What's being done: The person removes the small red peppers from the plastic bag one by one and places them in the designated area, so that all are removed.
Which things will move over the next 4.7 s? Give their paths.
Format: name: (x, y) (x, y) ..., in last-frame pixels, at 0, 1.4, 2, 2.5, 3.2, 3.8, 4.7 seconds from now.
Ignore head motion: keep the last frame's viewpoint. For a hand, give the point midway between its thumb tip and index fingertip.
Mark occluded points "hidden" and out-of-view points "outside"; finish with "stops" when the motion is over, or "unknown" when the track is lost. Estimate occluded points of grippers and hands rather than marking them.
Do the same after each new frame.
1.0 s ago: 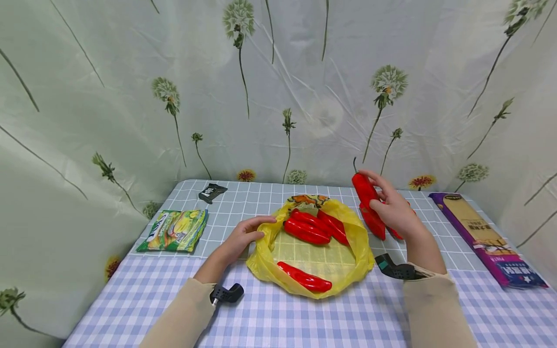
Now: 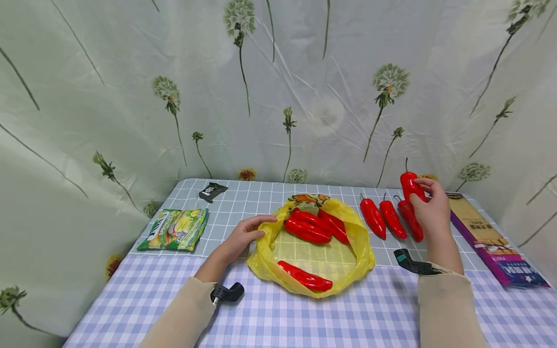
red pepper: (413, 190) (427, 213) (425, 214) (424, 216) (426, 218) stops
right hand: (415, 184) (434, 211) (433, 214) (435, 210) (413, 183) (364, 196) (312, 233)

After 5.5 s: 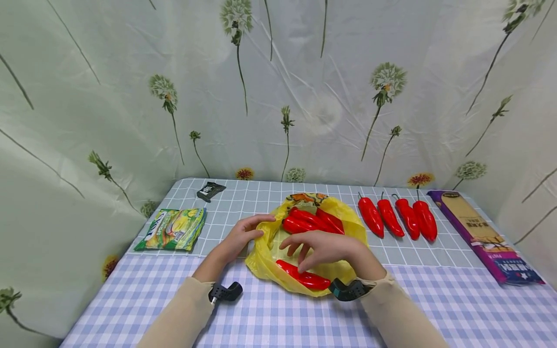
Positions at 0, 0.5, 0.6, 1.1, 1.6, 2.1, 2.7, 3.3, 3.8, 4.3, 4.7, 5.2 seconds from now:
red pepper: (304, 277) (304, 277) (304, 277) (304, 277) (304, 275) (307, 264) (318, 244) (357, 237) (378, 236) (388, 253) (391, 262) (389, 264)
right hand: (287, 262) (286, 271) (286, 271) (285, 273) (286, 271) (292, 259) (307, 233) (351, 222) (371, 222) (375, 240) (377, 248) (376, 251)

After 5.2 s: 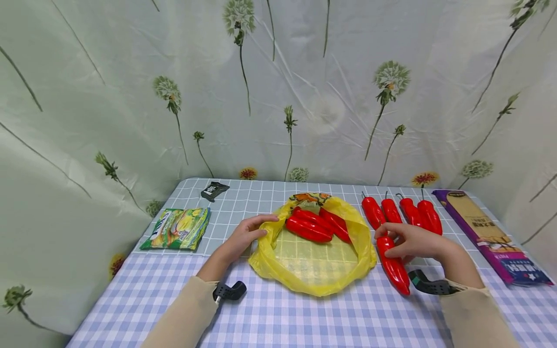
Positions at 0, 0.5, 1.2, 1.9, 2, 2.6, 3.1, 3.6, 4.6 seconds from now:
red pepper: (309, 229) (309, 229) (309, 229) (309, 229) (309, 229) (309, 229) (309, 229) (301, 228) (300, 242)
right hand: (380, 251) (381, 251) (382, 234) (360, 208) (354, 210) (320, 217) (305, 222) (298, 226) (292, 236)

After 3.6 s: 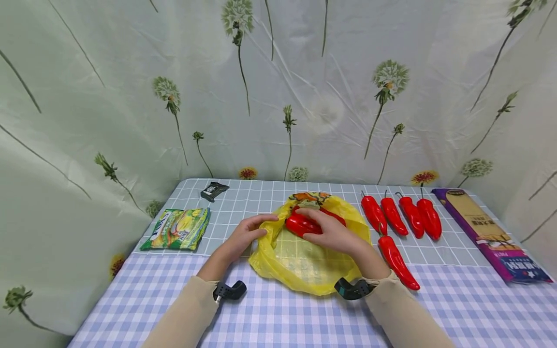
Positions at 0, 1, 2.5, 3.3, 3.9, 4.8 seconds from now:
red pepper: (300, 227) (299, 241) (318, 246) (339, 224) (365, 215) (393, 224)
right hand: (297, 225) (292, 236) (305, 238) (328, 215) (354, 203) (378, 210)

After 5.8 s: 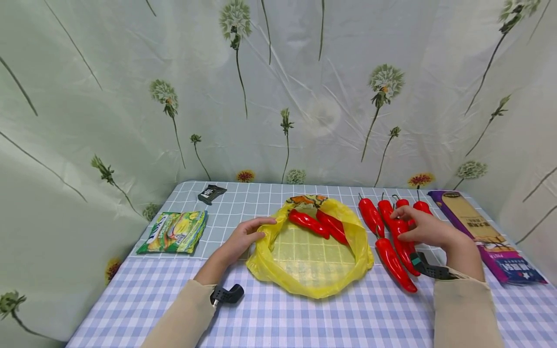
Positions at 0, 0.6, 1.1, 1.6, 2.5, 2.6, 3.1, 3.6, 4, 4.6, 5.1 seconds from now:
red pepper: (403, 244) (407, 254) stops
right hand: (394, 231) (394, 238) (393, 237) (385, 224) (359, 208) (353, 209) (330, 215) (318, 222) (313, 226) (303, 228) (301, 231)

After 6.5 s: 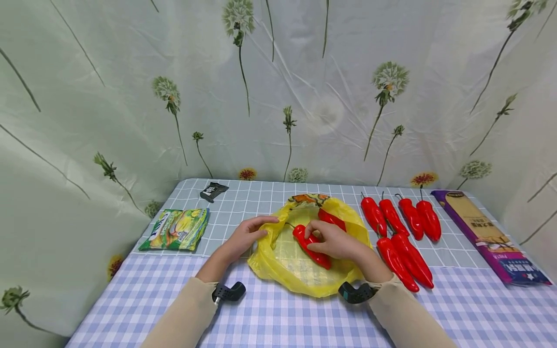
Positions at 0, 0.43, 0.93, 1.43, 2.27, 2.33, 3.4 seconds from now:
red pepper: (311, 246) (315, 242) (326, 230) (345, 218) (388, 207) (391, 207) (422, 224)
right hand: (305, 246) (305, 236) (316, 226) (334, 210) (377, 195) (381, 195) (410, 212)

